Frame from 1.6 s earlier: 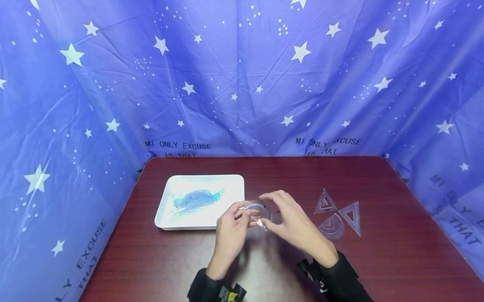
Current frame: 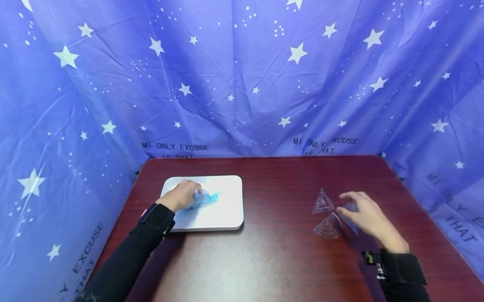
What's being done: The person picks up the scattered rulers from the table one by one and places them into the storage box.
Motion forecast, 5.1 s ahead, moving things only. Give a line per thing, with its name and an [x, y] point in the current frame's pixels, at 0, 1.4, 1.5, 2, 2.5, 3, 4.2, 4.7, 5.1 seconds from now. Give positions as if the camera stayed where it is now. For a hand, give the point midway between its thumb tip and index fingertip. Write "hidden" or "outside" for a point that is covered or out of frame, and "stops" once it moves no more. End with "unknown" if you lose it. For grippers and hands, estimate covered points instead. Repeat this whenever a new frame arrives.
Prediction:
clear triangular set square: [349, 214] hidden hidden [350, 210] [357, 208] [317, 202] [258, 209] [247, 208] hidden
left hand: [199, 197] [217, 198] [218, 199] [222, 205] [224, 205] [240, 209] [258, 208] [246, 201] [222, 196]
right hand: [343, 204] [346, 210] [347, 209] [352, 208] [367, 206] [329, 196] [273, 209] [286, 209] [309, 205]

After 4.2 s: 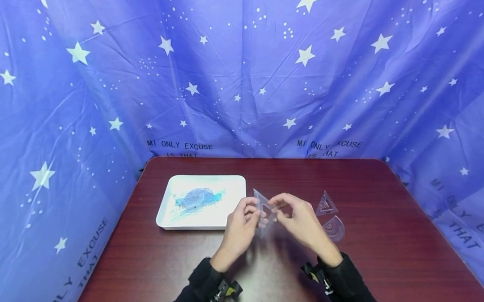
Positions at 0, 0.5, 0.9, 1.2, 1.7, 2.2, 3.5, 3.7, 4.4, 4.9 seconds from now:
clear triangular set square: [264, 208] [254, 207] hidden hidden hidden hidden hidden hidden hidden hidden
small clear triangular set square: [326, 206] [326, 206] [326, 206] [326, 206] [326, 206] [324, 204] [323, 204] [322, 204] [288, 205] [269, 213]
left hand: [263, 208] [251, 201] [227, 195] [215, 198] [207, 203] [206, 199] [227, 205] [227, 204] [254, 208] [272, 217]
right hand: [278, 209] [291, 210] [314, 207] [324, 206] [331, 199] [331, 206] [327, 204] [323, 202] [288, 201] [269, 209]

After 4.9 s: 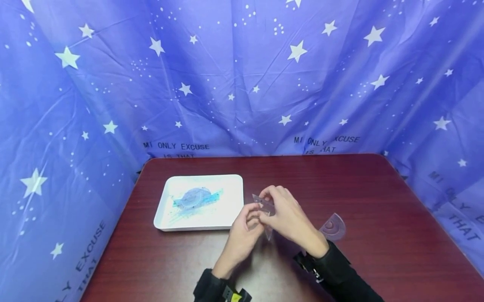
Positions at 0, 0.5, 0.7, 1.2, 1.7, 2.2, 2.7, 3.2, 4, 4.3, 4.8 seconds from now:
small clear triangular set square: [265, 211] [258, 210] [255, 208] [224, 207] [225, 212] stops
clear plastic protractor: [334, 228] [334, 228] [334, 228] [334, 228] [334, 228] [334, 228] [331, 227] [328, 229] [320, 219] [316, 215] [287, 205]
left hand: [268, 215] [260, 216] [255, 212] [231, 198] [226, 208] [228, 205] [228, 199] [236, 190] [238, 209] [246, 209] [268, 210]
right hand: [265, 208] [263, 208] [266, 207] [297, 213] [335, 215] [341, 220] [336, 221] [334, 229] [329, 225] [325, 220] [292, 211]

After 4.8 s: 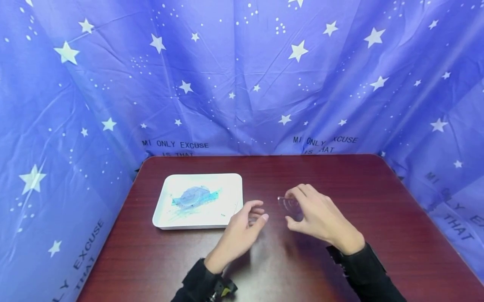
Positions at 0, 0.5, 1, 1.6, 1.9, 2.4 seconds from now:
clear plastic protractor: [290, 204] [267, 210] [250, 212] [218, 188] [219, 188] [223, 187]
left hand: [268, 209] [265, 209] [243, 200] [224, 183] [225, 189] [228, 187]
right hand: [292, 210] [269, 211] [278, 207] [309, 212] [316, 219] [320, 232]

